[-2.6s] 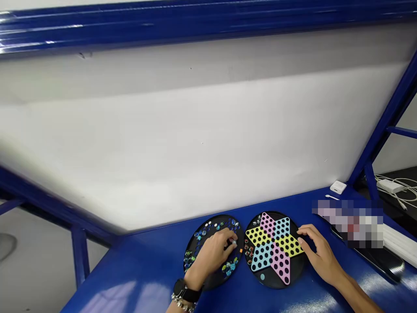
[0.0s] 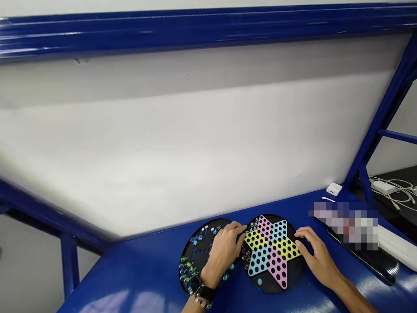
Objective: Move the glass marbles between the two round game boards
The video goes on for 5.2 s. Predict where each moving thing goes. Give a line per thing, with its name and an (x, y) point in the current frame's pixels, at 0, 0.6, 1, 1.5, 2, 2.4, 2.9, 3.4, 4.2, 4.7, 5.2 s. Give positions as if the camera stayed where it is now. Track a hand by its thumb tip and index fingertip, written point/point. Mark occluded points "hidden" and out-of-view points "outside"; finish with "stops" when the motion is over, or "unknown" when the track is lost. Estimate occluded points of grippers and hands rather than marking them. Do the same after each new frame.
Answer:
handful of green glass marbles: hidden hidden (219, 274) (200, 293) (210, 286) (216, 285) (226, 280) (244, 279) (275, 279) (270, 277) (265, 282)
left hand: (242, 232)/(247, 228) (219, 283)/(228, 261) (217, 278)/(225, 269) (202, 292)/(205, 267) (210, 288)/(215, 280) (223, 290)/(223, 285) (229, 281)/(225, 283) (228, 282)/(223, 289) (281, 285)/(270, 278) (287, 283)/(271, 275) (203, 255)/(207, 246)

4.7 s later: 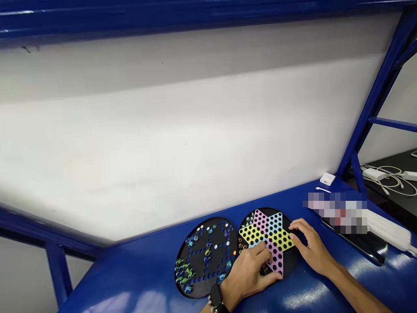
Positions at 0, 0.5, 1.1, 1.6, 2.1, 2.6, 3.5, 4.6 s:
handful of green glass marbles: hidden hidden (203, 248) (182, 246) (186, 271) (267, 276) (264, 275) hidden
handful of green glass marbles: hidden hidden hidden hidden hidden hidden (183, 281) (196, 275)
left hand: (282, 274)/(267, 267) (197, 254)/(202, 244) (206, 246)/(210, 245) (191, 244)/(192, 244) (188, 265)/(191, 267) (272, 280)/(270, 272) (184, 285)/(191, 264) (194, 275)/(204, 272)

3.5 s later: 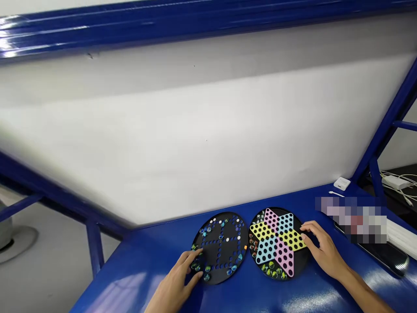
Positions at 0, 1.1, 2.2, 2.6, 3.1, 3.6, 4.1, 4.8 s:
handful of green glass marbles: (197, 267) (209, 263) (223, 267) (225, 256) (229, 245) (303, 251) (302, 255) (301, 262)
few green glass marbles: hidden hidden hidden hidden hidden (194, 253) (194, 253) (198, 244)
left hand: (198, 270)/(204, 252) (207, 263)/(215, 261) (222, 274)/(227, 256) (225, 263)/(226, 251) (229, 246)/(229, 247) (303, 255)/(301, 251) (304, 257)/(304, 254) (199, 245)/(202, 242)

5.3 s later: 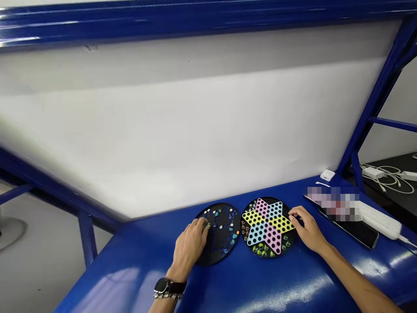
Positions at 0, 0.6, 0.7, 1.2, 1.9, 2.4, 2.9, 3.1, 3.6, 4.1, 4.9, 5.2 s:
few green glass marbles: (206, 224) (290, 244) hidden hidden hidden hidden hidden hidden hidden hidden hidden hidden
handful of dark blue glass marbles: hidden hidden hidden hidden (202, 222) (202, 223) (205, 219) (206, 216) (205, 212) hidden hidden (229, 204)
left hand: (208, 225)/(208, 224) (292, 244)/(292, 239) (284, 245)/(285, 238) (183, 240)/(186, 229) (194, 230)/(205, 218) (201, 227)/(207, 220) (204, 221)/(208, 218) (204, 219)/(208, 214) (204, 215)/(207, 209) (213, 213)/(218, 207) (225, 216)/(228, 213) (233, 207)/(235, 207)
right hand: (291, 216)/(289, 216) (294, 214)/(292, 214) (294, 215)/(291, 215) (293, 226)/(287, 218) (298, 232)/(291, 225) stops

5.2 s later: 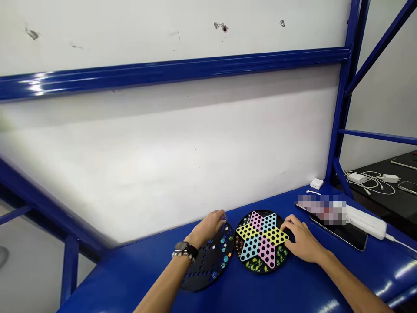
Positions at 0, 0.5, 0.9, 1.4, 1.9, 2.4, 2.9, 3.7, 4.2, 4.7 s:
handful of dark blue glass marbles: (223, 218) (285, 215) (282, 222) (282, 222) hidden hidden hidden hidden hidden hidden
handful of blue glass marbles: hidden hidden hidden hidden (181, 265) (182, 262) (214, 258) (213, 273) (215, 272) (275, 222)
left hand: (227, 220)/(229, 220) (282, 221)/(286, 219) (233, 224)/(237, 223) (183, 256)/(187, 255) (185, 267)/(189, 262) (187, 259)/(189, 263) (217, 258)/(221, 257) (216, 276)/(220, 274) (215, 279)/(219, 276) (279, 221)/(282, 219)
right hand: (291, 240)/(284, 234) (290, 228)/(287, 218) (294, 226)/(290, 225) (283, 208)/(285, 215) (279, 211)/(283, 220) (266, 210)/(263, 206) (263, 212)/(266, 215) (288, 217)/(285, 218) (287, 218)/(286, 222) (288, 217)/(288, 223)

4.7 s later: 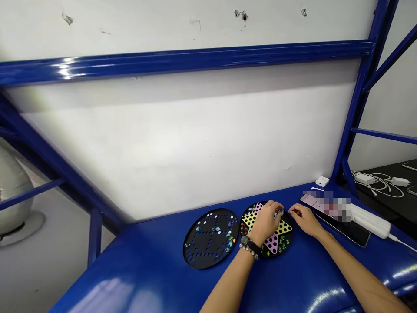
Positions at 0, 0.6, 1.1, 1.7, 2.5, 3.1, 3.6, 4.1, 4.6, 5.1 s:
green glass marble: hidden hidden hidden (216, 231) (248, 229) hidden hidden hidden hidden hidden
few light blue glass marbles: hidden hidden hidden hidden hidden hidden (218, 232) (217, 233) (194, 232) (256, 224)
left hand: (282, 213)/(285, 211) (240, 215)/(246, 214) (210, 232)/(216, 227) (219, 231)/(224, 228) (248, 229)/(253, 227) (268, 240)/(275, 234) (215, 238)/(222, 223) (215, 234)/(218, 230) (200, 233)/(201, 226) (258, 224)/(265, 225)

